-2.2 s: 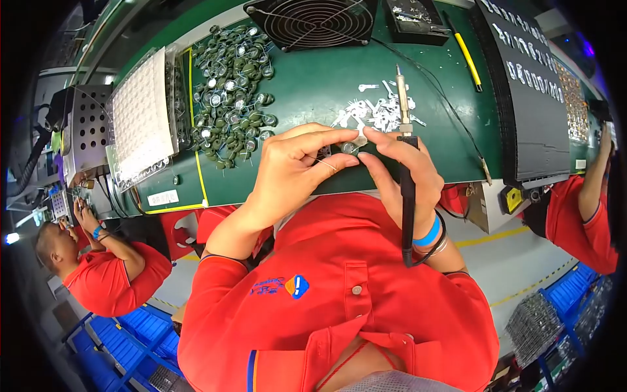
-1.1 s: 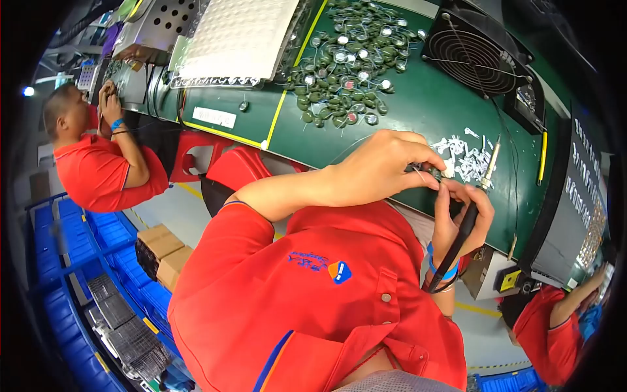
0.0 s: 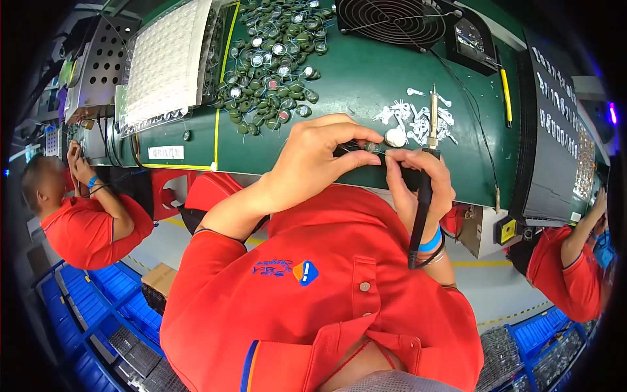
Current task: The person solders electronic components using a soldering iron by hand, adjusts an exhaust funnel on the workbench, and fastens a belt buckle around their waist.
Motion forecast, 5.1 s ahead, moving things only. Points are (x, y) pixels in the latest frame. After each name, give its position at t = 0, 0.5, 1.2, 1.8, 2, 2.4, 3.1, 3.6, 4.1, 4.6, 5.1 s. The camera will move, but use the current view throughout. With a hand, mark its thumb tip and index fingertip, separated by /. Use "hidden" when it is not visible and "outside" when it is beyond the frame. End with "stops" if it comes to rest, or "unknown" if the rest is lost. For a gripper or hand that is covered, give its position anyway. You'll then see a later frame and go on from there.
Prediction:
black-handled soldering iron: (427, 176) (432, 179) (425, 180) (422, 179) (423, 176) (422, 174) (420, 177) (406, 170) stops
small round green wired component: (373, 148) (185, 105) hidden hidden hidden hidden hidden hidden hidden hidden hidden
small round green wired component: (187, 135) (187, 135) (187, 135) (187, 135) (187, 135) (189, 140) (305, 130) (356, 147) stops
left hand: (372, 161)/(380, 138) (197, 115)/(178, 98) (116, 125)/(111, 129) (125, 139)/(124, 143) (178, 139)/(168, 141) (192, 140)/(180, 138) (306, 143)/(299, 125) (345, 155)/(353, 139) stops
right hand: (392, 159)/(412, 151) (397, 163)/(418, 153) (395, 160)/(409, 150) (393, 159)/(407, 150) (393, 159)/(407, 151) (390, 158)/(402, 151) (388, 159)/(401, 151) (370, 157)/(385, 144) (374, 156)/(387, 148) stops

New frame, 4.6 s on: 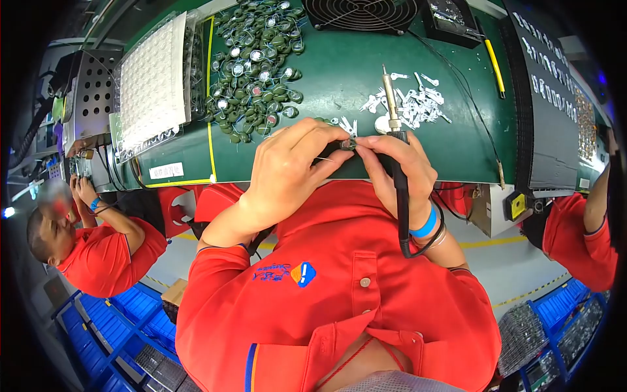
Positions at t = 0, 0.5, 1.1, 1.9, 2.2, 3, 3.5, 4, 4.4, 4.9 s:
black-handled soldering iron: (399, 160) (398, 160) (397, 161) (401, 164) (437, 159) (407, 141) (432, 133) (407, 150) (411, 161) (411, 170)
small round green wired component: (349, 144) (348, 143) (348, 145) (331, 141) (295, 137) (283, 138) (294, 137) (300, 137) (352, 149) (361, 153)
thin solder wire: (324, 159) hidden hidden hidden hidden hidden hidden hidden hidden (344, 162)
right hand: (365, 148)/(374, 138) (365, 148)/(375, 138) (365, 148)/(374, 140) (373, 148)/(383, 138) (406, 133)/(416, 120) (401, 126)/(398, 107) (426, 129)/(420, 112) (393, 137)/(388, 131) (376, 152)/(385, 138) (373, 165)/(384, 148)

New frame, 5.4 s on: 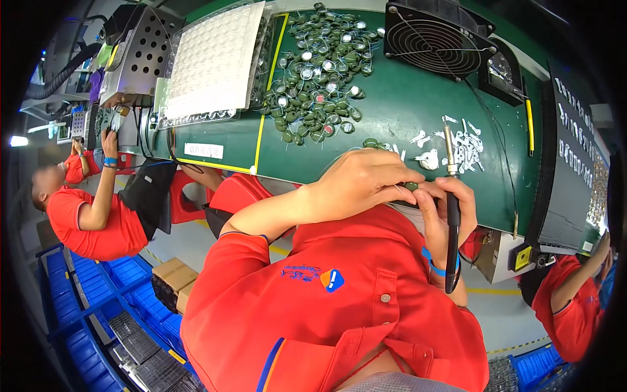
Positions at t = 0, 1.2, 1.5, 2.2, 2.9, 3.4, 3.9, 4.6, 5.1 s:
black-handled soldering iron: (454, 204) (454, 204) (452, 205) (452, 206) (455, 204) (450, 206) (443, 207) (509, 204) (505, 196)
small round green wired component: (411, 186) (411, 186) (410, 185) (410, 185) (412, 185) (406, 187) (398, 178) hidden hidden
left hand: (406, 198)/(415, 178) (406, 197)/(421, 176) (405, 197)/(420, 176) (406, 197)/(419, 177) (408, 200)/(418, 176) (406, 207)/(413, 187) (398, 189)/(410, 172) (406, 144)/(415, 127) (417, 160)/(431, 156)
right hand: (417, 193)/(438, 178) (420, 192)/(443, 177) (420, 193)/(441, 177) (418, 193)/(440, 179) (423, 193)/(444, 178) (419, 195)/(439, 179) (414, 190)/(432, 179) (503, 176)/(509, 156) (492, 162)/(505, 148)

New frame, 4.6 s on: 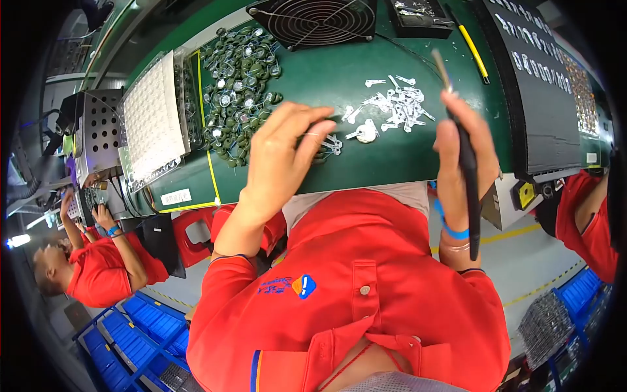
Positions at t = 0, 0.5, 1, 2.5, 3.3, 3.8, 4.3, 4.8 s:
black-handled soldering iron: (463, 147) (456, 139) (437, 175) (423, 205) (446, 171) (446, 144) (449, 144) (438, 158)
thin solder wire: (312, 135) hidden hidden (350, 133) (351, 131) (351, 131) (350, 129) (348, 133)
left hand: (328, 128)/(330, 108) (349, 138)/(360, 129) (351, 138)/(363, 127) (347, 135)/(347, 131) (340, 122)/(336, 119) (346, 133)/(339, 122) (345, 127)/(338, 119) (335, 115)/(330, 106)
right hand: (444, 118)/(443, 92) (424, 108)/(432, 86) (416, 162)/(432, 140) (400, 186)/(422, 178) (419, 162)/(446, 148) (420, 143)/(449, 126) (421, 143)/(451, 125) (417, 156)/(440, 138)

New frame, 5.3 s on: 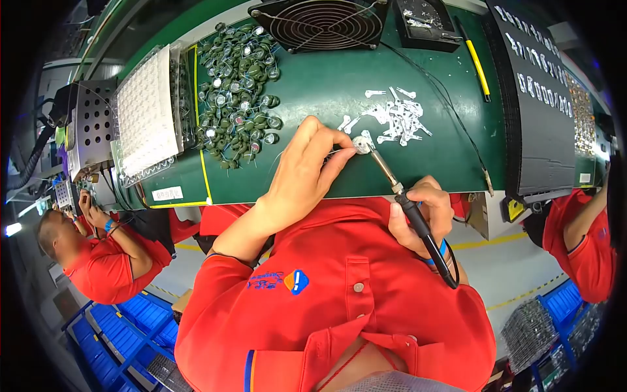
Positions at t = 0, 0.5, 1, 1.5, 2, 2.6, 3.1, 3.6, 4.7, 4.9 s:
black-handled soldering iron: (409, 211) (406, 214) (409, 211) (411, 210) (427, 198) (429, 182) (427, 183) (424, 182) (416, 182) (415, 180)
small round green wired component: hidden hidden hidden (258, 130) (362, 171) (364, 163) (371, 163) (364, 167) stops
thin solder wire: (341, 150) (346, 149) (329, 145) (331, 161) (332, 178) (341, 172) (348, 167) (350, 170) hidden hidden
left hand: (347, 151)/(347, 144) (349, 151)/(350, 143) (336, 145)/(325, 136) (274, 126)/(262, 124) (352, 167)/(359, 158) (372, 172)/(374, 151) (365, 169)/(373, 148) (367, 172)/(368, 157) outside outside
right hand: (391, 203)/(413, 190) (386, 203)/(405, 195) (388, 204)/(409, 192) (391, 196)/(411, 184) (392, 178)/(411, 154) (403, 171)/(414, 146) (404, 172)/(420, 151) (392, 169)/(407, 154) (389, 170)/(401, 164) (389, 170)/(400, 161)

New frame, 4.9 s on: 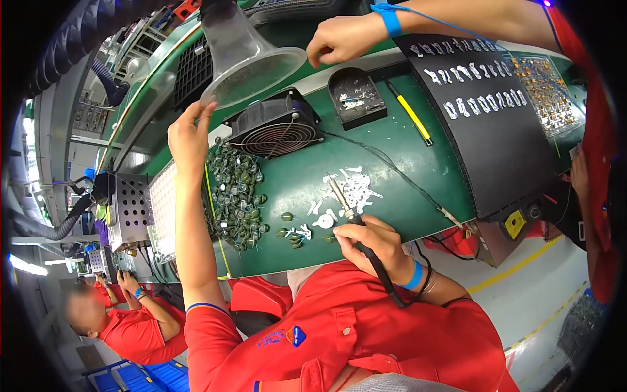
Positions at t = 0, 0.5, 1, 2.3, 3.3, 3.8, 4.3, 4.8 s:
clear plastic exhaust funnel: (243, 61) (249, 72) (240, 71) (243, 74) (241, 76) (240, 74) hidden hidden
thin solder wire: hidden hidden hidden hidden hidden hidden (261, 237) (307, 237)
left hand: (210, 107)/(208, 105) (217, 130)/(216, 122) (205, 145)/(210, 128) (220, 136)/(216, 119) (224, 138)/(220, 118) (225, 129)/(217, 111) (267, 220)/(260, 201) (320, 239)/(318, 231)

